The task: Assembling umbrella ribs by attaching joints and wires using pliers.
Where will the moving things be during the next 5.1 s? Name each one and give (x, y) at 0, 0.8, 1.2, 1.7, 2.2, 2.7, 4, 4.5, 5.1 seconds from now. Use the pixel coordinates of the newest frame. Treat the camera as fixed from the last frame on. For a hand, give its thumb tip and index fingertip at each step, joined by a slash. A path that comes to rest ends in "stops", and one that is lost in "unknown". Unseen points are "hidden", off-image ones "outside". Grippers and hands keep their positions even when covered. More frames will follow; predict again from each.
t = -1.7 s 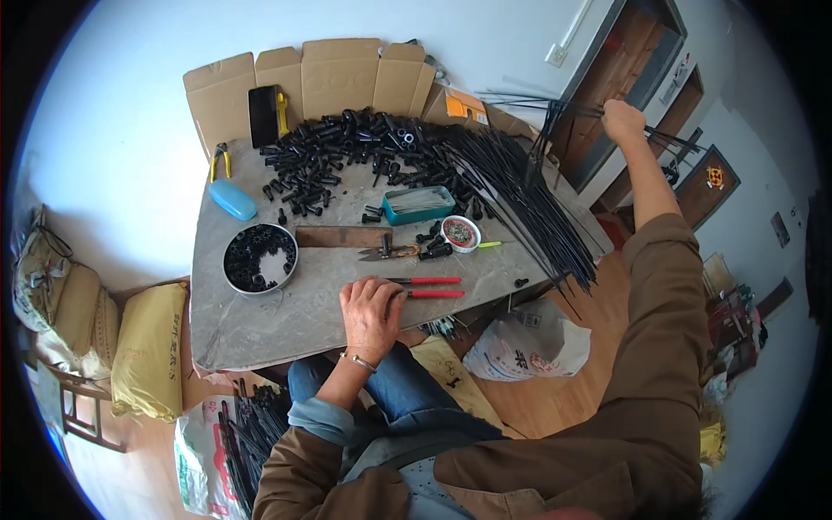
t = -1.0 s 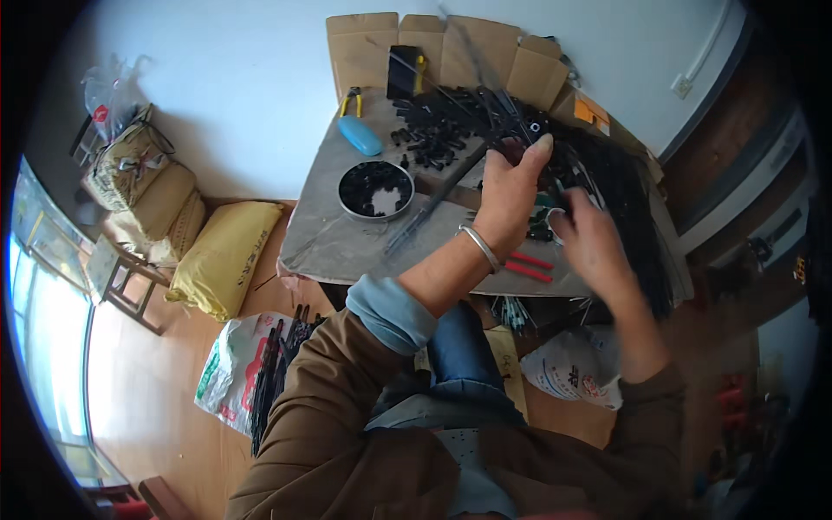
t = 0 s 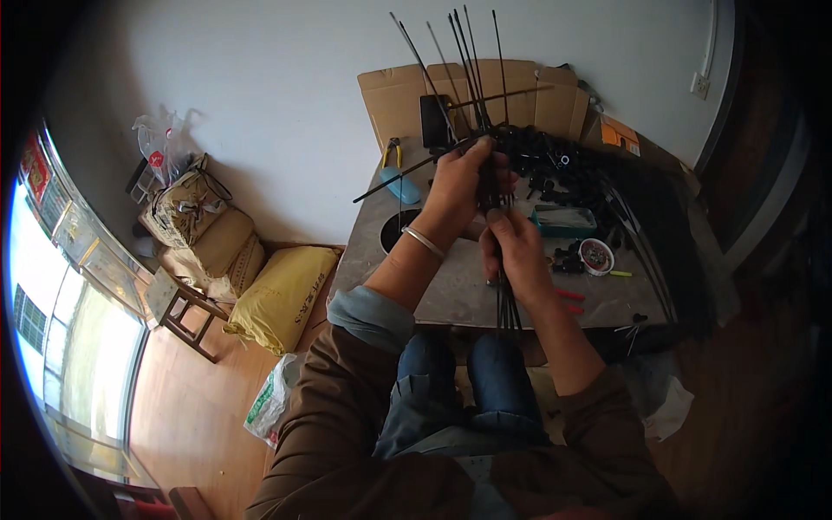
bundle of black umbrella ribs: (489, 175) (538, 186) (504, 183) (517, 184) (520, 188) (491, 217) (489, 241) (497, 267) (494, 288)
single black umbrella rib: (501, 95) (574, 113) (508, 138) (699, 178) hidden hidden hidden hidden hidden
left hand: (482, 138)/(498, 151) (485, 138)/(507, 153) (500, 142)/(506, 152) (520, 146)/(520, 154) (522, 150)/(533, 157) (500, 171)/(519, 184) (497, 268)/(514, 268) (503, 291)/(501, 284) (491, 339)/(484, 256)
right hand: (488, 215)/(485, 230) (544, 186)/(539, 198) (573, 203)/(564, 190) (686, 196)/(685, 195) (639, 207)/(641, 199) (542, 303)/(544, 280) (498, 210)/(492, 182) (502, 200)/(483, 200) (490, 291)/(478, 289)

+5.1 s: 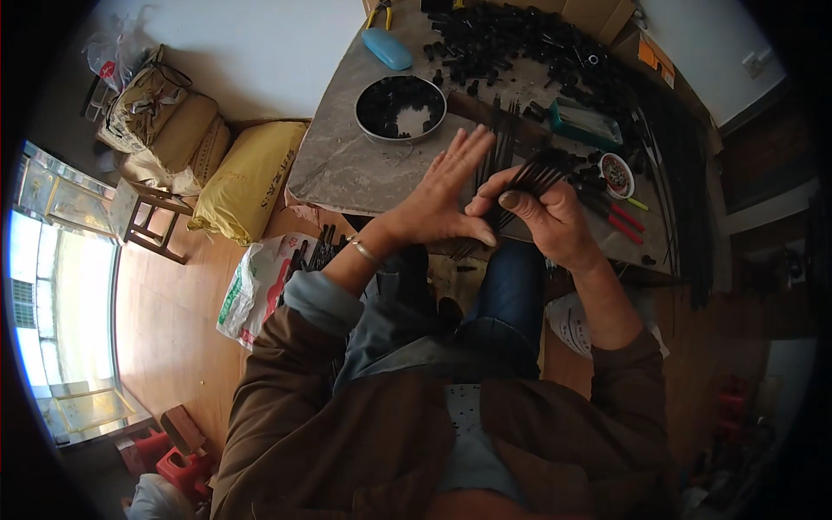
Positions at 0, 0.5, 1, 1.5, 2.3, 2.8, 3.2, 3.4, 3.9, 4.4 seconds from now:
bundle of black umbrella ribs: (510, 195) (498, 172) (478, 170) (480, 163) (499, 151) (482, 168) (486, 169) (483, 169) (522, 190) (531, 196)
left hand: (488, 252)/(492, 145) (517, 139)/(532, 130) (503, 107)/(525, 106) (508, 98)/(529, 96) (543, 94)/(562, 102) (520, 107)/(542, 114) (536, 136)/(550, 144) (538, 139)/(552, 148) (539, 184)/(551, 179) (552, 220)/(566, 205)
right hand: (503, 199)/(487, 192) (527, 164)/(516, 152) (488, 155)/(499, 132) (496, 161)/(491, 136) (476, 155)/(468, 145) (494, 148)/(483, 145) (499, 131)/(494, 127) (499, 131)/(500, 125) (505, 100)/(527, 73) (493, 95)/(500, 79)

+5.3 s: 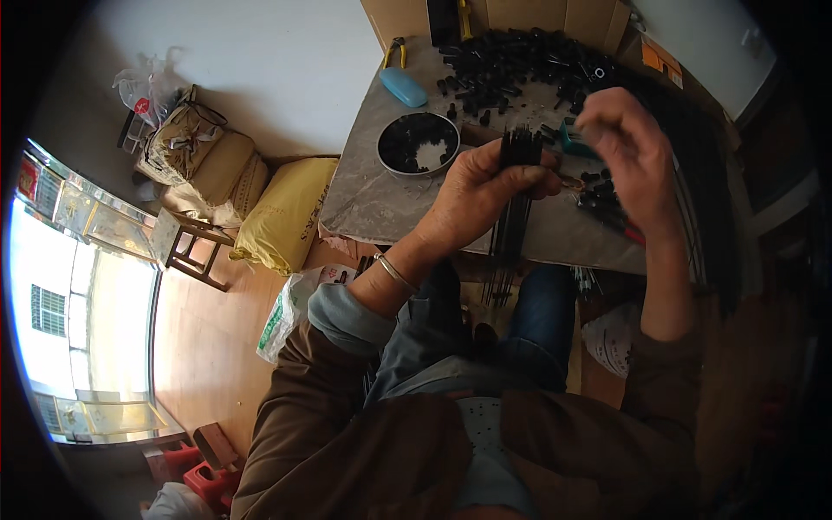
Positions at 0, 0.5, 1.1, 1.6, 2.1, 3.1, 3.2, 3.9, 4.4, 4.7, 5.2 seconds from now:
bundle of black umbrella ribs: (512, 208) (516, 209) (516, 212) (520, 216) (525, 217) (525, 220) (524, 220) (517, 228) (533, 222) (527, 234) (514, 240)
left hand: (537, 171)/(551, 158) (541, 174)/(554, 160) (541, 173)/(557, 160) (546, 180)/(561, 165) (553, 184)/(571, 170) (558, 208)/(559, 188) (558, 208)/(558, 188) (559, 206)/(558, 185) (533, 269)/(539, 204) (536, 262)/(529, 190) (518, 272)/(519, 198)
right hand: (594, 118)/(590, 115) (565, 153)/(563, 146) (577, 149)/(575, 139) (573, 152)/(575, 145) (588, 162)/(589, 152) (557, 173)/(572, 155) (556, 173)/(572, 156) (508, 168)/(530, 139) (613, 54)/(608, 62) (605, 135)/(608, 132) (605, 131)/(608, 130)

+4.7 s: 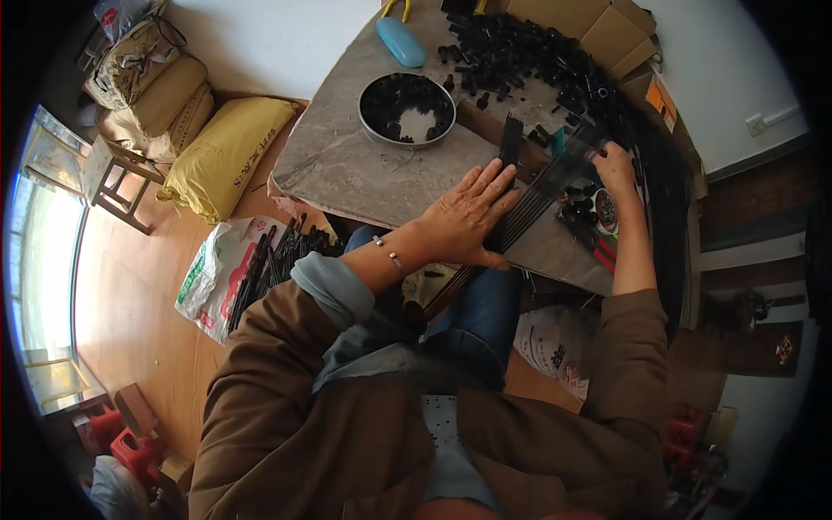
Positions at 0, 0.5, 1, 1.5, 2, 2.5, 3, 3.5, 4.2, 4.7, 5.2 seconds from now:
bundle of black umbrella ribs: (501, 234) (489, 239) (491, 241) (493, 242) (492, 242) (491, 241) (490, 240) (492, 244) (488, 245) (485, 246) (482, 235)
thin metal wire: hidden hidden hidden (625, 183) (623, 180) (620, 177) (617, 174) hidden hidden hidden (524, 208)
left hand: (504, 265)/(514, 190) (486, 273)/(503, 196) unknown
right hand: (592, 153)/(595, 150) (595, 150)/(598, 149) (576, 129)/(575, 126) (542, 143)/(536, 136) (534, 134)/(530, 127) (528, 129)/(525, 123) (544, 144)/(539, 138) (598, 128)/(600, 128) (600, 161)/(600, 157) (555, 153)/(551, 148) (553, 153)/(550, 149)

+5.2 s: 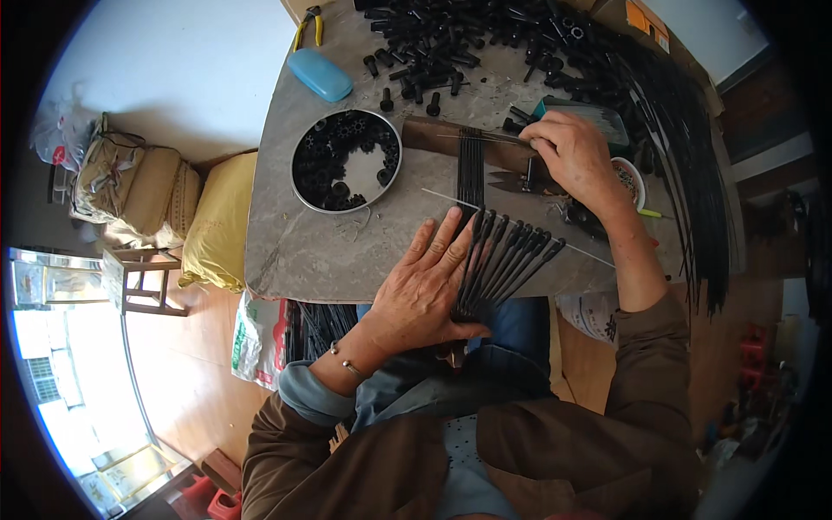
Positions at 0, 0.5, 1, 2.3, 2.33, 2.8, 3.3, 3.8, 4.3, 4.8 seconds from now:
bundle of black umbrella ribs: (476, 276) (473, 275) hidden (457, 257) (458, 261) (377, 332) (379, 320) (375, 344) (362, 401) (389, 347)
thin metal wire: (517, 227) (506, 232) hidden (446, 184) (435, 183) (116, 186) (174, 222) hidden hidden hidden
thin metal wire: (504, 139) (501, 141) (495, 139) hidden hidden (489, 425) hidden hidden hidden hidden
right hand: (538, 139)/(533, 134) (540, 140)/(536, 136) (525, 135)/(520, 136) (476, 206)/(456, 194) (472, 213)/(454, 195) (449, 363)/(435, 373) (470, 373)/(460, 371) (476, 385)/(464, 384) unknown

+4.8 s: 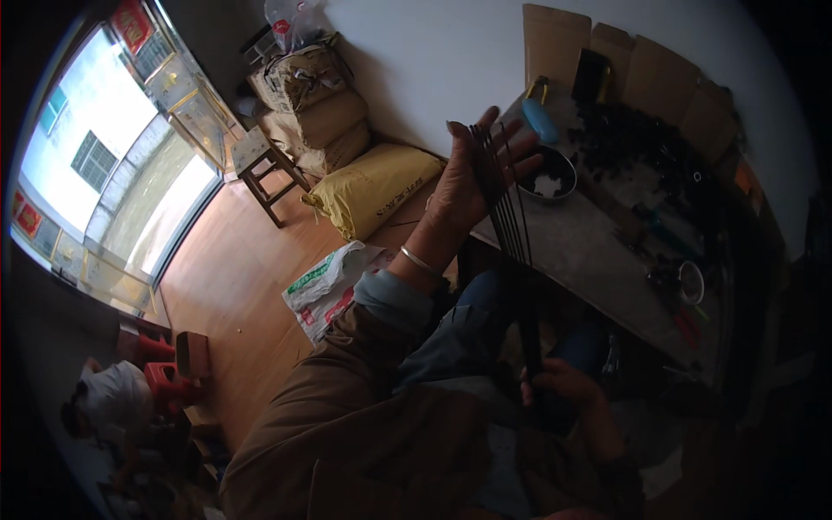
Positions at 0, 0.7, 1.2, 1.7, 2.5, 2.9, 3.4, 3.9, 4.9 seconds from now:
bundle of black umbrella ribs: (520, 270) (529, 279) (525, 246) (554, 303) (575, 292) (573, 294) (571, 293) stops
left hand: (446, 124)/(505, 114) (507, 279)/(502, 259) (519, 149)/(538, 140) (599, 246)/(610, 247) (578, 244)/(589, 230) (574, 240)/(591, 235) (573, 239)/(589, 238) stops
right hand: (532, 382)/(521, 377) (555, 367)/(547, 365) (515, 331)/(509, 328) (503, 385)/(498, 366) (610, 233)/(596, 224) (605, 233)/(597, 225) (601, 233)/(595, 228) stops

